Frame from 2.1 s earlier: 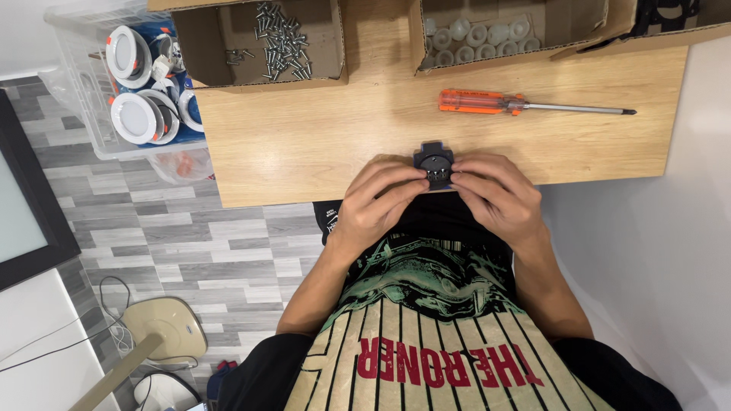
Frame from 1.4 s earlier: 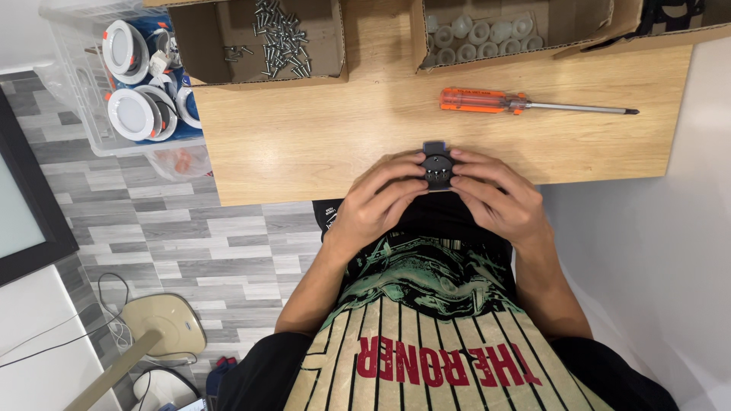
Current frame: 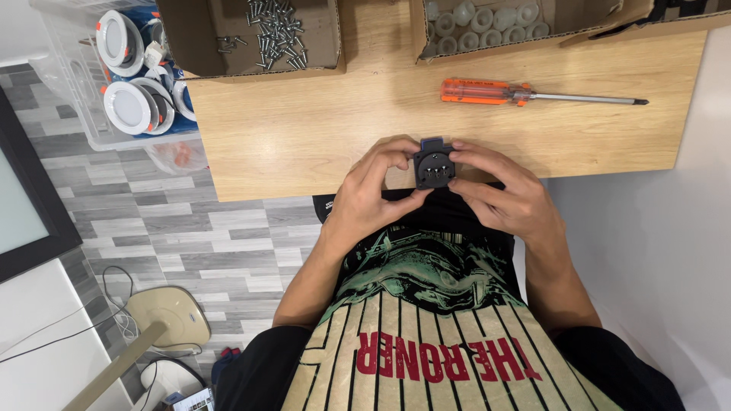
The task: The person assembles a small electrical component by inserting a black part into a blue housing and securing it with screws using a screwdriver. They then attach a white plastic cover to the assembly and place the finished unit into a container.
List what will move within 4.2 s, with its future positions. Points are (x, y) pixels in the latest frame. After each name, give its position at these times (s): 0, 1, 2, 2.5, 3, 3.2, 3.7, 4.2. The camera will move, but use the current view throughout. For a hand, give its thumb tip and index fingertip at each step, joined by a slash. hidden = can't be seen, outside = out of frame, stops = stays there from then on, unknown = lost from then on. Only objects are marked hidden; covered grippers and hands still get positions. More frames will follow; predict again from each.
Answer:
blue and black socket with flip lid: (434, 164) (435, 166) (404, 147) (407, 143) (399, 135) (382, 135) (374, 150) (425, 168)
white plastic socket housing: hidden hidden hidden hidden hidden (560, 84) (430, 158) (434, 159)
left hand: (432, 189)/(412, 174) (447, 212)/(422, 158) (419, 183)/(403, 117) (414, 185)/(396, 115) (396, 174)/(385, 111) (365, 158)/(368, 110) (379, 182)/(355, 125) (434, 202)/(431, 167)
right hand: (452, 185)/(448, 189) (454, 164)/(452, 160) (529, 37)/(524, 50) unknown

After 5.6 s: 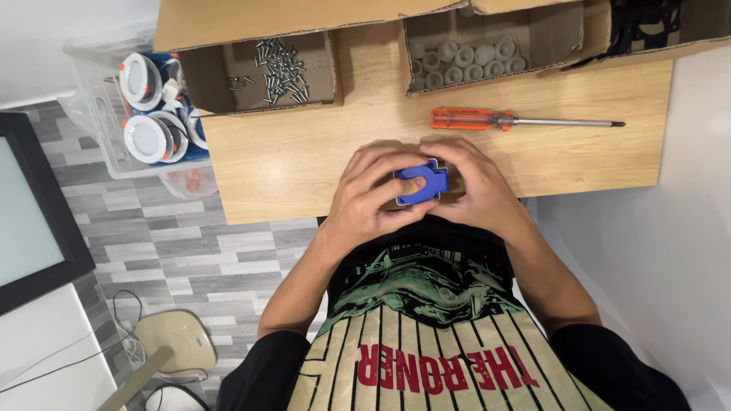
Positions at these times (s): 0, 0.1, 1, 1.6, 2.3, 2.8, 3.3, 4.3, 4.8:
blue and black socket with flip lid: (420, 183) (421, 183) (420, 179) (423, 181) (421, 188) (416, 191) (417, 204) (408, 208) (417, 204)
translucent white cable grommet: hidden hidden hidden (444, 27) (481, 166) (452, 182) stops
left hand: (437, 203)/(427, 189) (438, 202)/(428, 189) (441, 211)/(426, 180) (438, 209)/(428, 181) (435, 214)/(408, 164) (434, 212)/(409, 165) (431, 218)/(412, 179) (429, 228)/(404, 180) (432, 212)/(410, 177)
right hand: (415, 210)/(427, 151) (415, 215)/(423, 149) (422, 43)/(421, 52) (453, 42)/(430, 38) (479, 183)/(484, 172) (453, 192)/(450, 182) (447, 201)/(449, 189) (447, 209)/(454, 189) (466, 159)/(480, 135)

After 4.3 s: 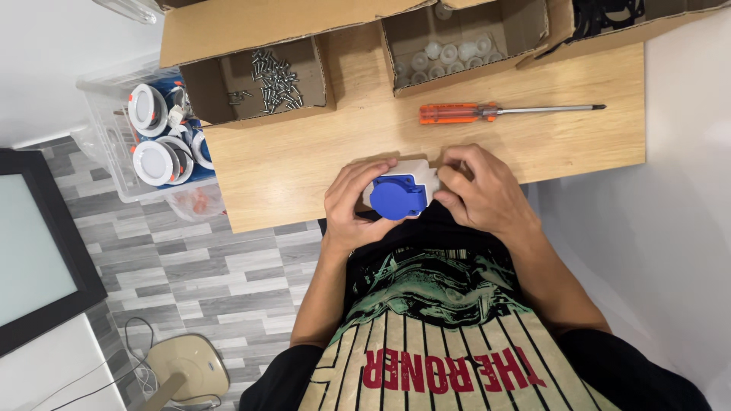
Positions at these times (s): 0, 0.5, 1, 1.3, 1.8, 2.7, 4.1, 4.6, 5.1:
blue and black socket with flip lid: (397, 196) (406, 193) (409, 183) (407, 178) stops
orange-handled screwdriver: (490, 112) (490, 112) (479, 114) (540, 125) (323, 85) (364, 93) (518, 170) (530, 159) (554, 136)
small silver screw: hidden hidden hidden hidden hidden (266, 89) (365, 185) (381, 192) (418, 157)
left hand: (421, 215)/(393, 171) (423, 201)/(399, 168) (421, 200)/(395, 163) (420, 200)/(392, 161) (424, 199)/(391, 159) (428, 203)/(392, 157) (371, 193)/(365, 196) (385, 201)/(382, 205) (430, 201)/(400, 167)
right hand: (438, 199)/(444, 181) (453, 151)/(464, 127) (496, 132)/(504, 99) (612, 116)/(608, 62) (370, 102)/(370, 91) (435, 91)/(492, 73) (579, 174)/(646, 138) (594, 148)/(639, 111) (649, 137)/(621, 68)

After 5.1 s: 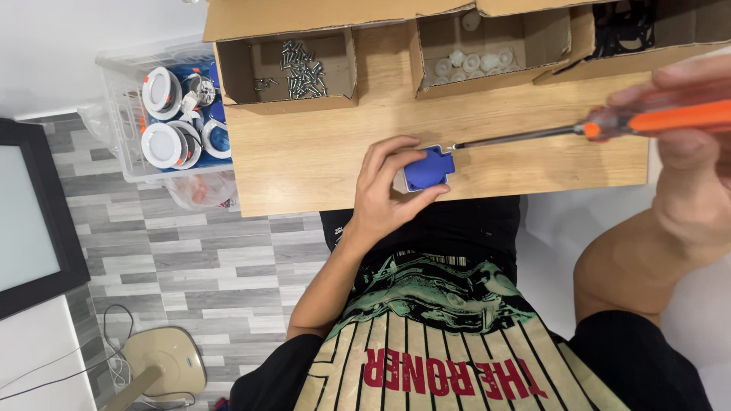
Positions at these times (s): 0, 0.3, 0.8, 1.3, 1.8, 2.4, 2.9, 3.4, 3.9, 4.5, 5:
orange-handled screwdriver: (598, 126) (544, 120) (495, 118) (485, 119) (487, 128) (483, 147) (483, 141) (479, 140) (476, 145) (476, 146) (480, 154)
right hand: (684, 137)/(656, 76) (584, 124)/(721, 18) (525, 128)/(565, 33) (460, 139)/(525, 44) (480, 156)/(525, 60) (525, 156)/(506, 117) (461, 175)/(505, 104) (468, 170)/(500, 79) (492, 175)/(477, 119) (438, 172)/(477, 98) (517, 182)/(482, 108)

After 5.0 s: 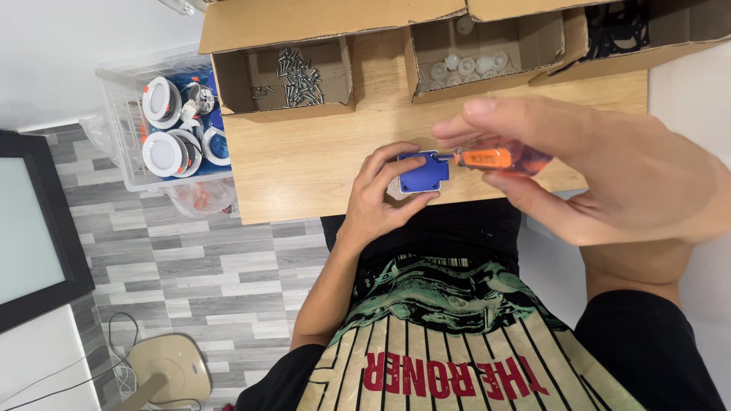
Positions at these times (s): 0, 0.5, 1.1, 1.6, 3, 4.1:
orange-handled screwdriver: (469, 158) (463, 163) (463, 156) (393, 75) (527, 91) (540, 165)
small silver screw: hidden hidden hidden hidden (355, 83) (378, 178)
left hand: (440, 198)/(425, 165) (437, 196)/(425, 165) (440, 199)/(426, 167) (443, 198)/(429, 165) (429, 207)/(410, 161) (385, 186)/(380, 179)
right hand: (508, 184)/(468, 113) (408, 193)/(470, 114) (471, 181)/(486, 120) (422, 114)/(463, 75) (578, 110)/(649, 88) (601, 177)/(648, 150)

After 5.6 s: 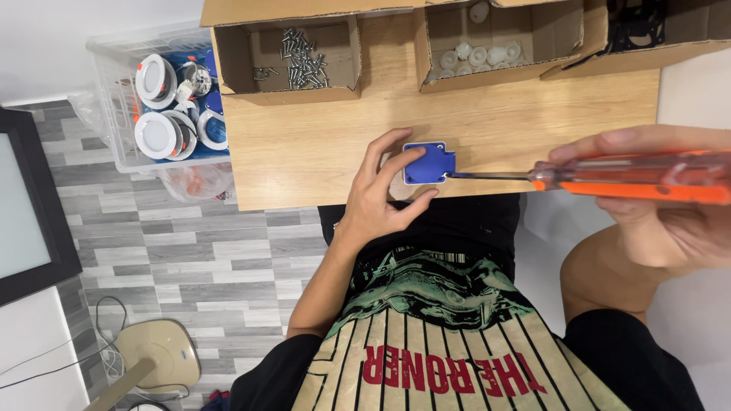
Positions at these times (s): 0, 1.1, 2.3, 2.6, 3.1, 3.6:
orange-handled screwdriver: (546, 177) (502, 185) (496, 176) (484, 205) (492, 206) (496, 189)
small silver screw: (448, 175) (438, 191) (439, 218) (433, 231) (442, 232) (451, 234)
right hand: (611, 193)/(606, 143) (538, 205)/(577, 150) (447, 175)/(525, 147) (504, 207)/(532, 147) (520, 204)/(556, 151) (453, 171)/(518, 144)

